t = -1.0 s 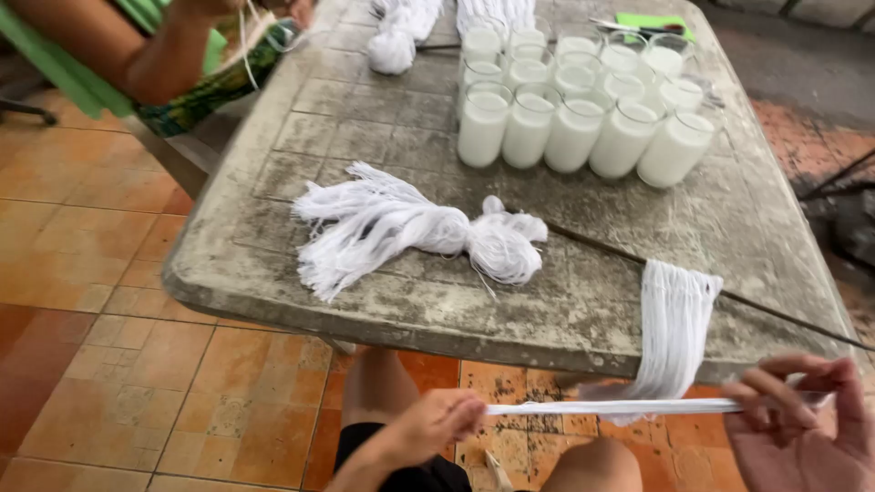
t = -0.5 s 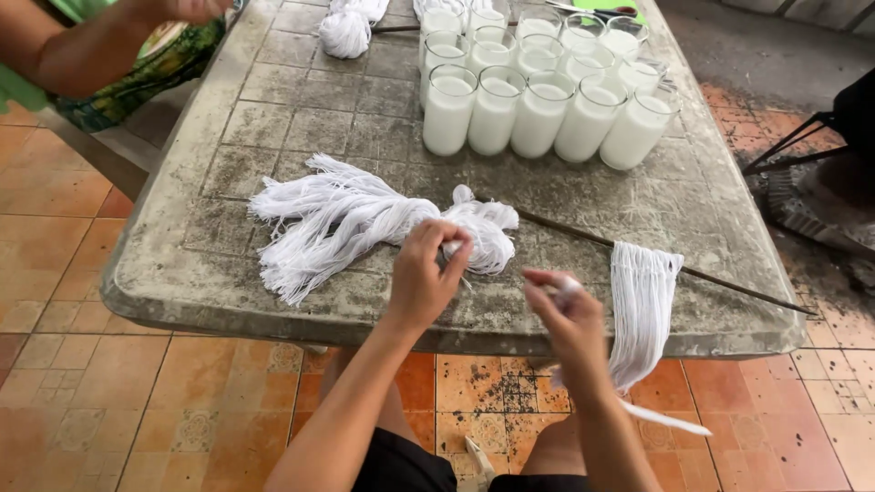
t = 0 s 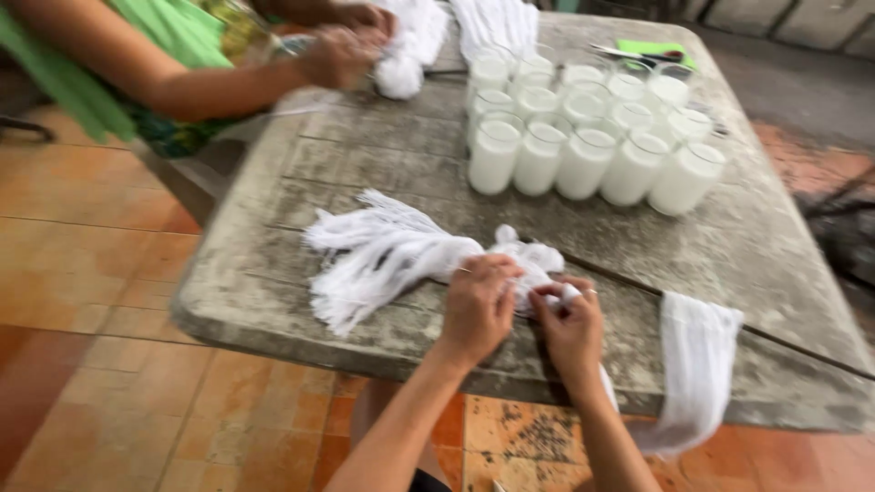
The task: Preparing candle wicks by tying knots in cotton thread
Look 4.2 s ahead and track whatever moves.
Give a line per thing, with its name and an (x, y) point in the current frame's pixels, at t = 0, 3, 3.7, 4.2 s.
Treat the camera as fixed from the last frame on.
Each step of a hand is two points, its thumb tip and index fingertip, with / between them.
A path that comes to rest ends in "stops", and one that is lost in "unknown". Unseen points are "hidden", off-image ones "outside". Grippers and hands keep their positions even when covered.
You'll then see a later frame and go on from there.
small bunch of knotted white wicks: (581, 321) (620, 474) outside outside
white cotton thread strand: hidden (601, 468) (627, 420) (531, 390)
left hand: (512, 287)/(524, 271) outside/(624, 420) (485, 380)/(495, 385) (500, 379)/(505, 373)
right hand: (530, 293)/(539, 288) (596, 469)/(591, 461) (770, 460)/(782, 465) (811, 451)/(801, 439)

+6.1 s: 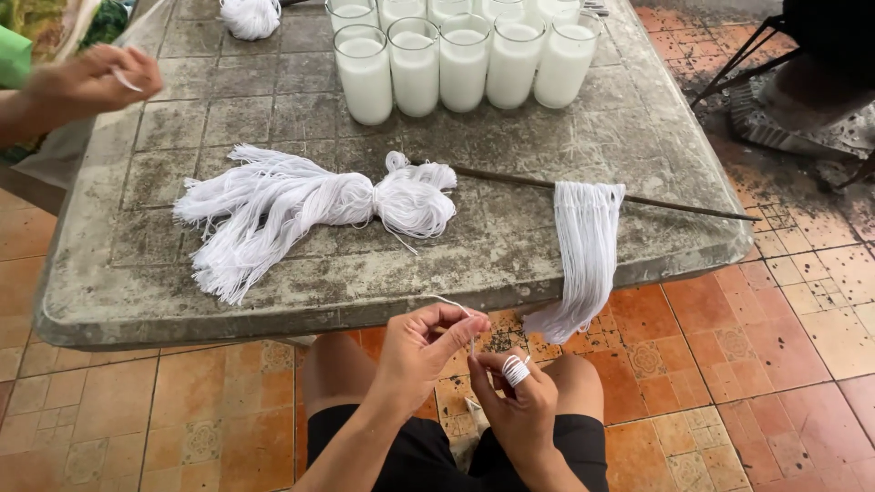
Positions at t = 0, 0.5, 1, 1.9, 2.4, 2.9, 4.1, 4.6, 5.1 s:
small bunch of knotted white wicks: (515, 370) (513, 360) (546, 359) (519, 341) (513, 339) (507, 342) (690, 339) (781, 389) (679, 357)
white cotton thread strand: (466, 321) (466, 324) (500, 323) (487, 335) (483, 336) (478, 340) (499, 344) (542, 297) (454, 264)
left hand: (481, 323)/(483, 322) (471, 311)/(482, 307) (495, 344)/(502, 345) (481, 355)/(482, 367) (476, 355)/(460, 379) (483, 352)/(506, 346) (378, 360)/(397, 349) (416, 217)/(432, 217) (438, 259)/(434, 242)
right hand: (470, 362)/(476, 363) (470, 361)/(472, 367) (507, 344)/(504, 345) (496, 338)/(482, 339) (491, 334)/(479, 339) (485, 339)/(472, 344) (799, 318)/(805, 320) (871, 370)/(872, 381) unknown

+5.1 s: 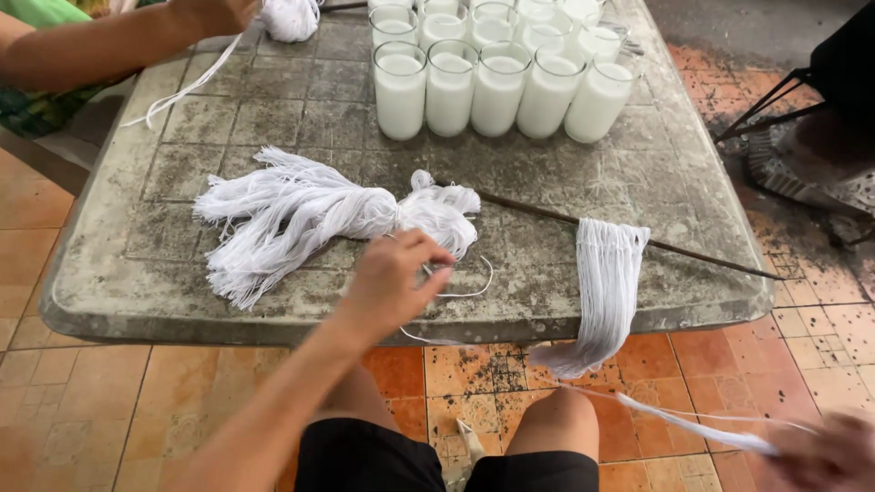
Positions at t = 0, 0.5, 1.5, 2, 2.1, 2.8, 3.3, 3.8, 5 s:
small bunch of knotted white wicks: (690, 411) (560, 355) (671, 373) (673, 392) (709, 385) (472, 298) (514, 329) (521, 326) (513, 337)
white cotton thread strand: (472, 291) (525, 336) (549, 347) (462, 340) (441, 326) (425, 325) (378, 375) (477, 331) (489, 368)
left hand: (456, 285)/(454, 267) (519, 333)/(513, 346) (474, 359)/(486, 376) (436, 323)/(437, 314) (438, 319)/(439, 304) (421, 342)/(430, 347) (445, 352)/(445, 333) (475, 354)/(465, 339) (458, 344)/(455, 351)

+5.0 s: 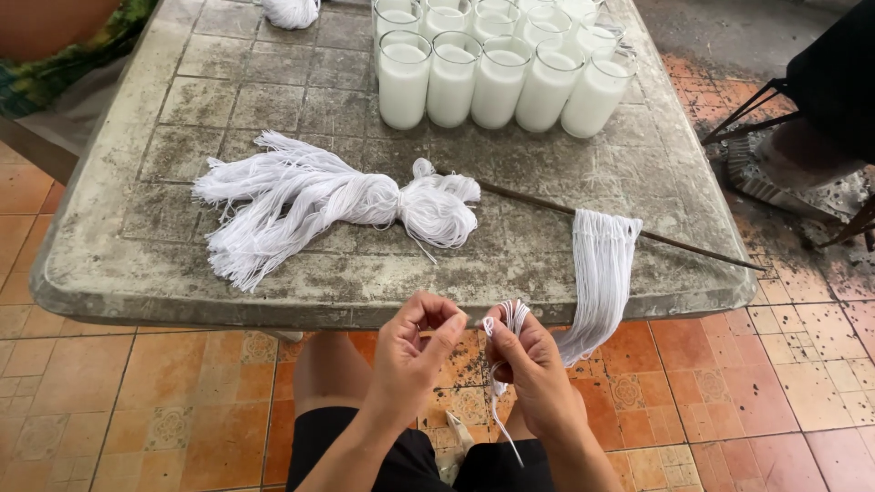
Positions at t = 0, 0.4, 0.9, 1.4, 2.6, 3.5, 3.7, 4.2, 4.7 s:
small bunch of knotted white wicks: (514, 318) (514, 320) (518, 331) (515, 319) (516, 316) (496, 336) (489, 343) (563, 346) (524, 332)
white cotton thread strand: (491, 348) (481, 327) (467, 331) (463, 315) (461, 310) (473, 333) (463, 314) hidden hidden
left hand: (463, 322)/(461, 329) (473, 323)/(462, 329) (452, 313)/(449, 325) (462, 318)/(459, 324) (433, 295)/(425, 292) (458, 335)/(452, 333) (444, 339)/(447, 302) (453, 413)/(445, 419) (482, 325)/(534, 302)
right hand: (492, 324)/(488, 327) (490, 327)/(490, 336) (488, 338)/(483, 345) (467, 327)/(463, 322) (487, 321)/(485, 329) (474, 351)/(467, 342) (457, 354)/(442, 359) (631, 275)/(615, 267) (533, 294)/(491, 289)

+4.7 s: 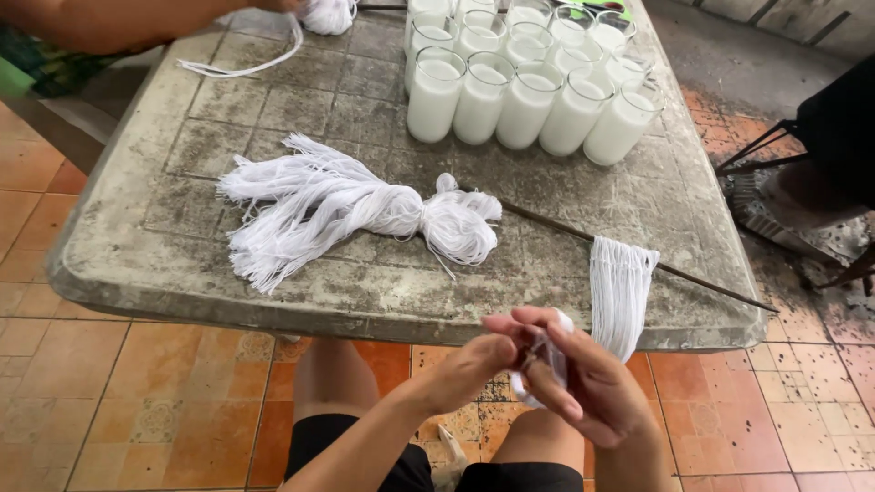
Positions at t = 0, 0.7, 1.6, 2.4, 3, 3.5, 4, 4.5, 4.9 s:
small bunch of knotted white wicks: (547, 358) (650, 347) (534, 254) (673, 377) (621, 339) (523, 347) (500, 369) (511, 357) (507, 359)
white cotton thread strand: hidden hidden hidden (512, 299) (538, 317) (582, 340) (555, 349) stops
left hand: (509, 348)/(555, 327) (419, 400)/(414, 421) (462, 243)/(473, 215) (587, 367)/(597, 324) (445, 315)/(444, 310) (429, 338)/(430, 334) (452, 338)/(449, 343) (455, 349)/(452, 345) (460, 341)/(453, 357)
right hand: (558, 320)/(516, 311) (790, 300)/(794, 282) (502, 256)/(501, 256) (718, 341)/(727, 346) (581, 332)/(582, 308) (484, 342)/(476, 343) (504, 345)/(459, 342) (481, 352)/(469, 361) (477, 358)/(463, 368)

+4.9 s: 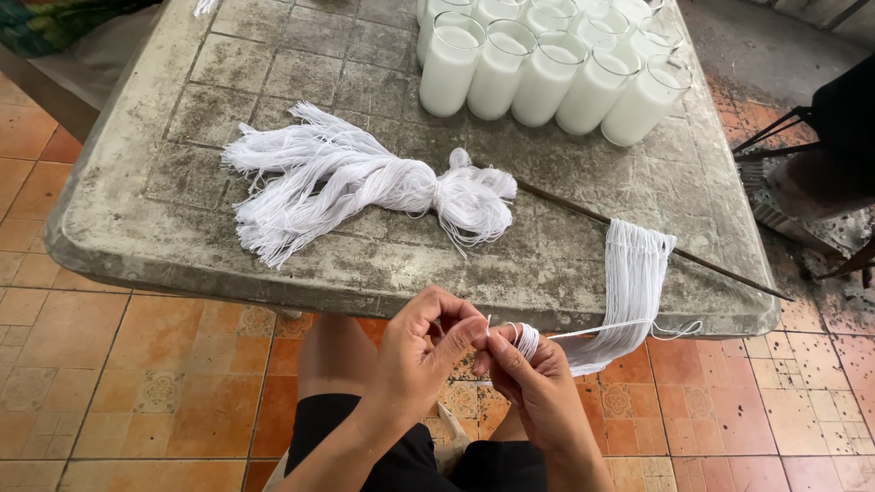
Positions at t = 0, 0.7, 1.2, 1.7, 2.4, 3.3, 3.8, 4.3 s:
small bunch of knotted white wicks: (526, 340) (525, 340) (520, 344) (578, 347) (667, 375) (643, 369) (519, 329) (543, 345)
white cotton thread strand: (581, 332) (585, 333) (581, 333) (520, 359) (549, 321) (514, 348) (457, 340) (431, 366)
left hand: (485, 321)/(476, 337) (476, 326)/(478, 330) (488, 336)/(506, 329) (499, 375)/(512, 381) (401, 303)/(410, 300) (507, 329)/(503, 330) (435, 358)/(443, 359) (475, 358)/(495, 341)
right hand: (495, 339)/(480, 348) (494, 339)/(476, 348) (488, 345)/(483, 357) (534, 341)/(523, 349) (731, 341)/(726, 345) (597, 353)/(624, 320) (453, 339)/(451, 330) (502, 367)/(508, 352)

